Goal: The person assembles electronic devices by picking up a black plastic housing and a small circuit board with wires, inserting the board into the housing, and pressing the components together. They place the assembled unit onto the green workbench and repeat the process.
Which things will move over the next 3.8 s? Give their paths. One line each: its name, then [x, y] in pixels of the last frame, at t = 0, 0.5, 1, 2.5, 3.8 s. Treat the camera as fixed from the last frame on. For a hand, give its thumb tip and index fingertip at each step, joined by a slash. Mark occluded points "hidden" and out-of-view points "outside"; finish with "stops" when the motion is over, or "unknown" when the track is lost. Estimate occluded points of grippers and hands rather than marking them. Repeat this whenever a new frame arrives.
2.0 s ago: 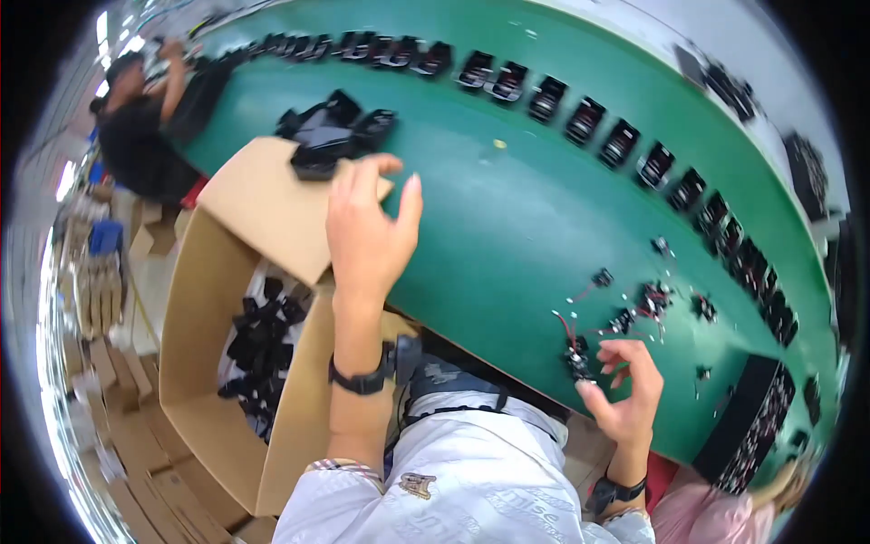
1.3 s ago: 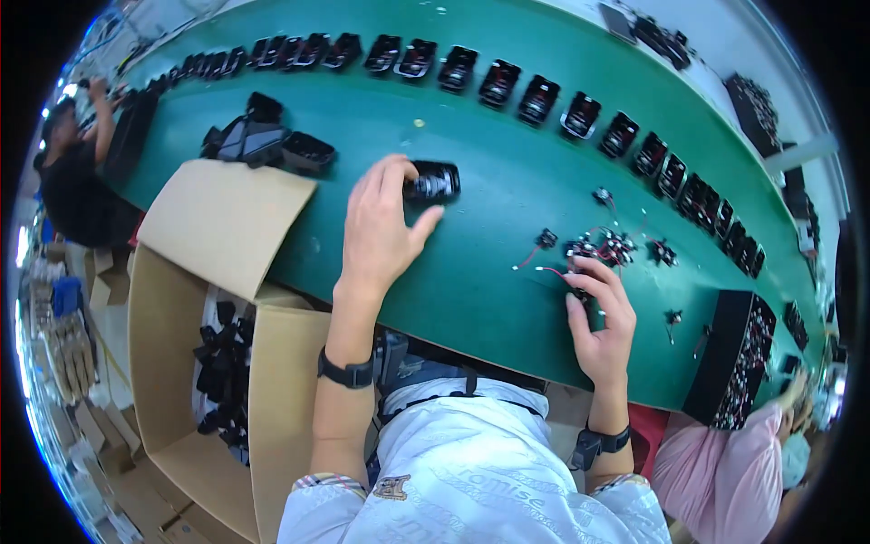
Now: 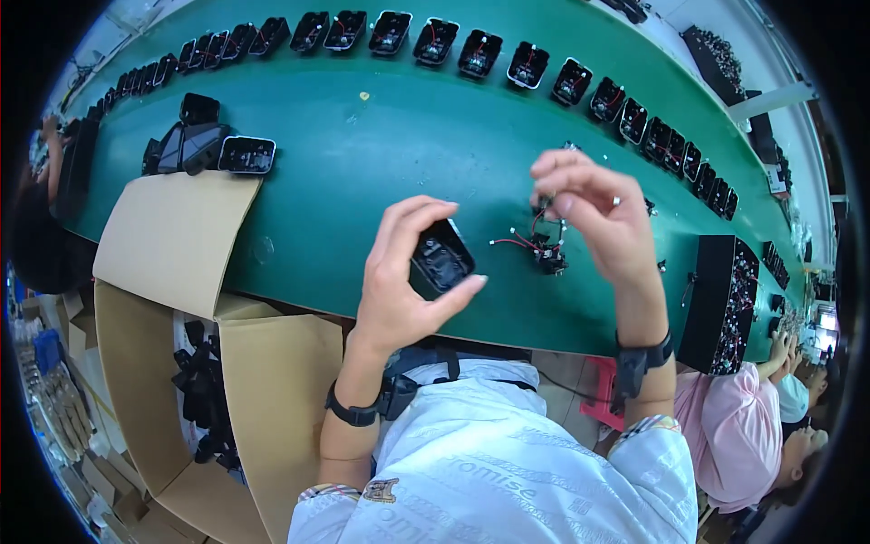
black plastic housing: [440, 256] [477, 260] [484, 266] [490, 286] [502, 294]
small circuit board with wires: [546, 208] [529, 260] [503, 290] [497, 300] [486, 308]
left hand: [473, 276]/[447, 197] [506, 300]/[474, 200] [512, 307]/[484, 213] [511, 321]/[488, 216] [499, 376]/[493, 222]
right hand: [547, 207]/[532, 181] [535, 267]/[537, 251] [509, 295]/[516, 284] [496, 302]/[512, 294] [483, 358]/[495, 294]

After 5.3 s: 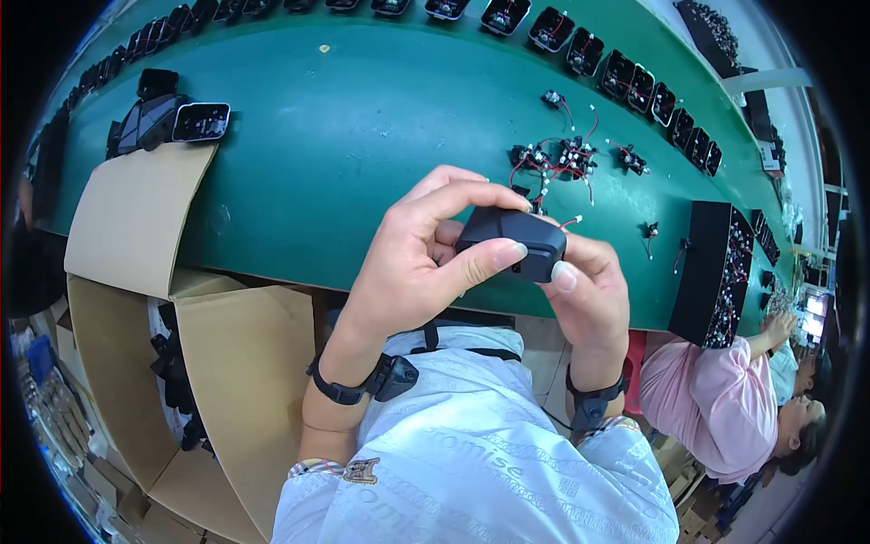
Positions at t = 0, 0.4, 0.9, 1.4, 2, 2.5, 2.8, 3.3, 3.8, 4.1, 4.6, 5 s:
black plastic housing: [514, 242] [521, 260] [575, 267] [744, 168] [715, 168] [707, 158] stops
black plastic housing: [158, 84] [158, 84] [158, 84] [158, 84] [158, 84] [158, 84] [168, 82] [182, 80] [193, 79] [253, 86] [319, 73] [489, 171]
small circuit board with wires: [631, 160] [631, 160] [631, 160] [631, 160] [631, 160] [631, 160] [626, 168] [609, 191] [610, 196] [619, 206] [605, 209] [605, 209]
left hand: [514, 253]/[516, 206] [523, 283]/[525, 228] [561, 297]/[576, 211] [447, 197]/[451, 160] [396, 183]/[397, 155] [379, 182]/[382, 155] [230, 66]/[198, 52] [191, 47]/[148, 45] [197, 85]/[179, 82] [253, 94]/[239, 76] [300, 74]/[310, 57] [524, 174]/[515, 113]
right hand: [553, 283]/[521, 258] [539, 318]/[528, 281] [596, 302]/[592, 293] [734, 184]/[744, 180] [707, 186]/[715, 173] [686, 196]/[693, 165] [624, 183]/[627, 153] [603, 189]/[601, 167] [612, 205]/[608, 182] [620, 209]/[611, 181] [631, 231]/[630, 197] [639, 232]/[645, 214]

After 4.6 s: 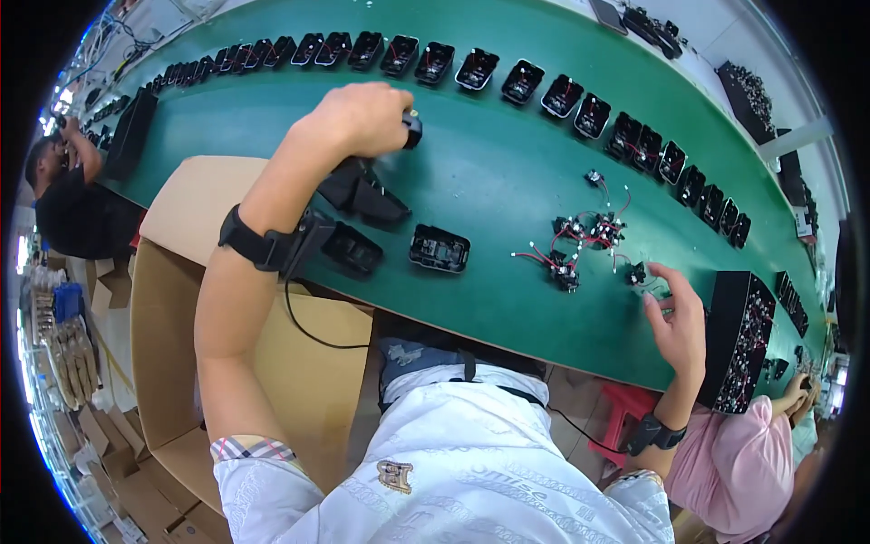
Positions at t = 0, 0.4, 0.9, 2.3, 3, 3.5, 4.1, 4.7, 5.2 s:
black plastic housing: [408, 131] [553, 243] [533, 297] [490, 318] [503, 299] [497, 304] [491, 297] [489, 295] [482, 297]
small circuit board with wires: hidden [641, 305] [629, 303] [525, 326] [537, 307] [523, 295] [522, 300] [504, 312] [489, 320]
left hand: [392, 129]/[400, 113] [546, 247]/[552, 201] [516, 316]/[532, 264] [522, 335]/[519, 296] [502, 279]/[519, 248] [498, 291]/[525, 256] [470, 349]/[501, 282] [457, 285]/[505, 265] [450, 280]/[502, 275]
right hand: [654, 298]/[657, 267] [660, 299]/[668, 283] [633, 316]/[636, 313] [534, 324]/[537, 314] [550, 319]/[558, 313] [537, 307]/[545, 296] [532, 310]/[538, 300] [509, 325]/[515, 310] [500, 336]/[507, 318]

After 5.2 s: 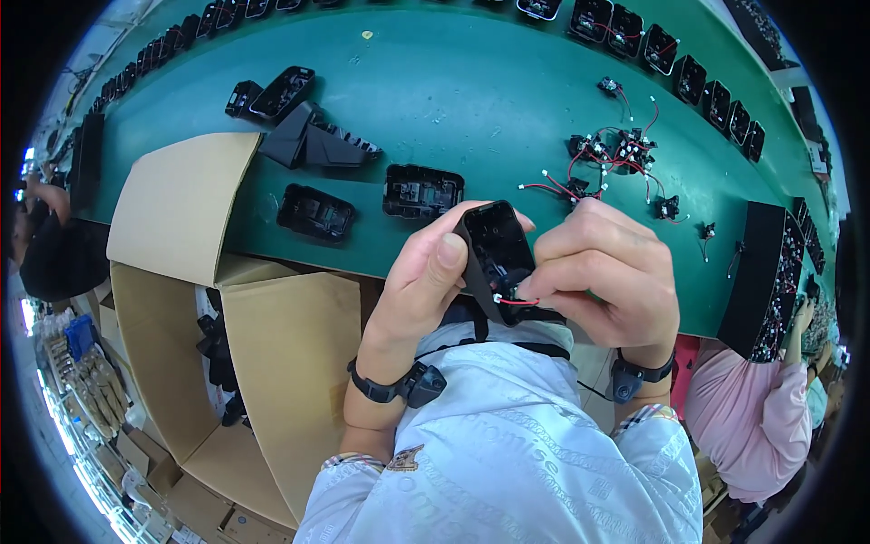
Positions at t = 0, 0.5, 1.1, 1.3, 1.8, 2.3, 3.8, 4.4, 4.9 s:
black plastic housing: [498, 261] [492, 261] [507, 254] [534, 250] [526, 263] [517, 266] [747, 122] [746, 137] [746, 137]
left hand: [448, 242]/[515, 217] [439, 240]/[507, 201] [466, 218]/[517, 207] [501, 198]/[540, 208] [495, 227]/[538, 197] [452, 225]/[535, 207] [459, 214]/[458, 159] [432, 226]/[433, 179] [466, 225]/[474, 186]
right hand: [525, 303]/[532, 281] [521, 293]/[504, 265] [521, 317]/[522, 275] [528, 313]/[534, 257] [524, 324]/[537, 278] [541, 313]/[537, 304] [726, 151]/[741, 137] [747, 157]/[756, 102] [672, 226]/[685, 198]

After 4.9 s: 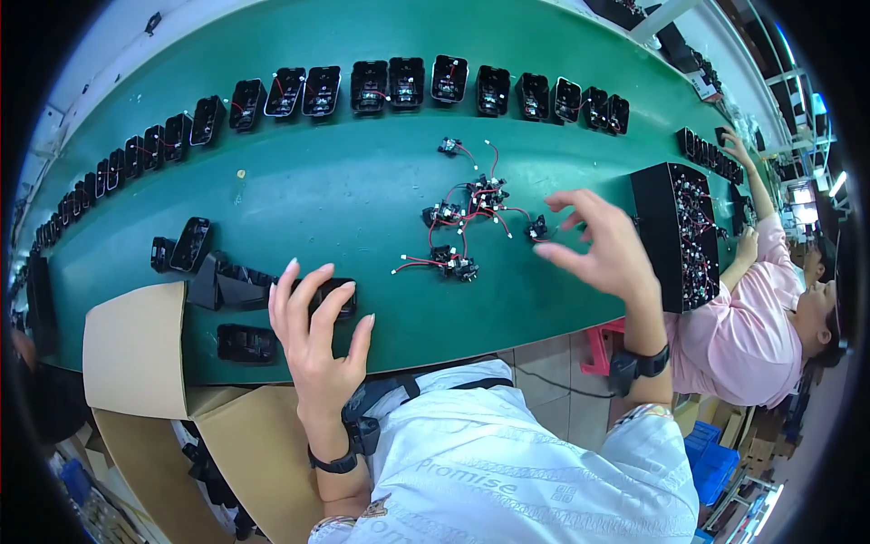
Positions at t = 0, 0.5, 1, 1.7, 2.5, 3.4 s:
black plastic housing: [334, 299] [334, 312] [339, 310] [345, 313] [346, 337] [382, 350]
small circuit board with wires: [537, 228] [558, 222] [557, 213] [549, 174] [380, 323] [397, 340]
left hand: [360, 317]/[350, 287] [363, 312]/[350, 281] [367, 315]/[353, 279] [375, 316]/[355, 279] [397, 342]/[363, 307] [391, 360]/[364, 299]
right hand: [547, 239]/[552, 209] [535, 214]/[536, 184] [551, 214]/[536, 176] [553, 175]/[534, 146] [409, 329]/[386, 311] [409, 332]/[408, 324]

